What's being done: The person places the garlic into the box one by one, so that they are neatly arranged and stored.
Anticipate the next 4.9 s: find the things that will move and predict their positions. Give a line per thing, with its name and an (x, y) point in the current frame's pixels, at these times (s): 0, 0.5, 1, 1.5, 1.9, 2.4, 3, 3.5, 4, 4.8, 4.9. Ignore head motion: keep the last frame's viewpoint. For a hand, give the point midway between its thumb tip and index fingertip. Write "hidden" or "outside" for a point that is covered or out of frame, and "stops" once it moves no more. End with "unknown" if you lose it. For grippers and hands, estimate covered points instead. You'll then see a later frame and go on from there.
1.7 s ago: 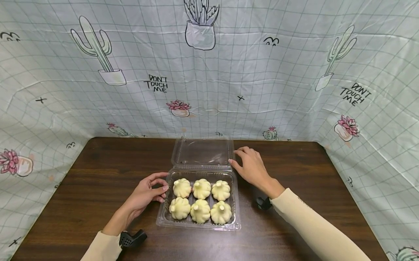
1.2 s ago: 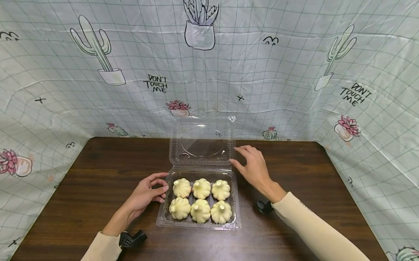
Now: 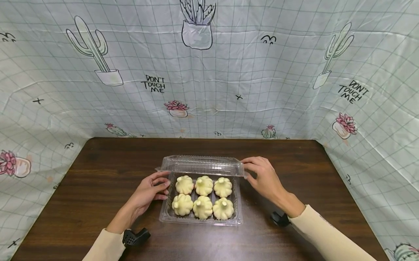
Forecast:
clear plastic clamshell box of garlic: (202, 191) (203, 193) (203, 195) (204, 195) (206, 193) (207, 191) (207, 186) (208, 182) stops
left hand: (172, 177) (166, 172) (171, 180) (172, 181) (172, 180) (174, 178) (175, 174) (176, 171) (178, 169) (177, 181) (178, 186)
right hand: (243, 169) (242, 175) (240, 179) (239, 181) (241, 179) (247, 186) (248, 196) (248, 199) (244, 202) (241, 205) (241, 205)

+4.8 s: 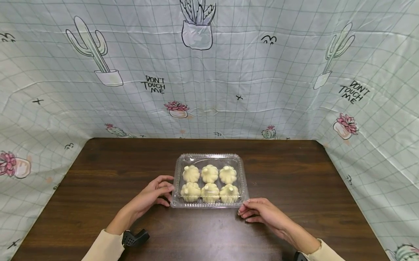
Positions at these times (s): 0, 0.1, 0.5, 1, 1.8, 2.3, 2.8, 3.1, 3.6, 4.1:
left hand: (177, 181) (178, 187) (180, 203) (183, 206) (186, 201) (186, 200) (186, 199) (186, 198) (185, 197) (183, 195)

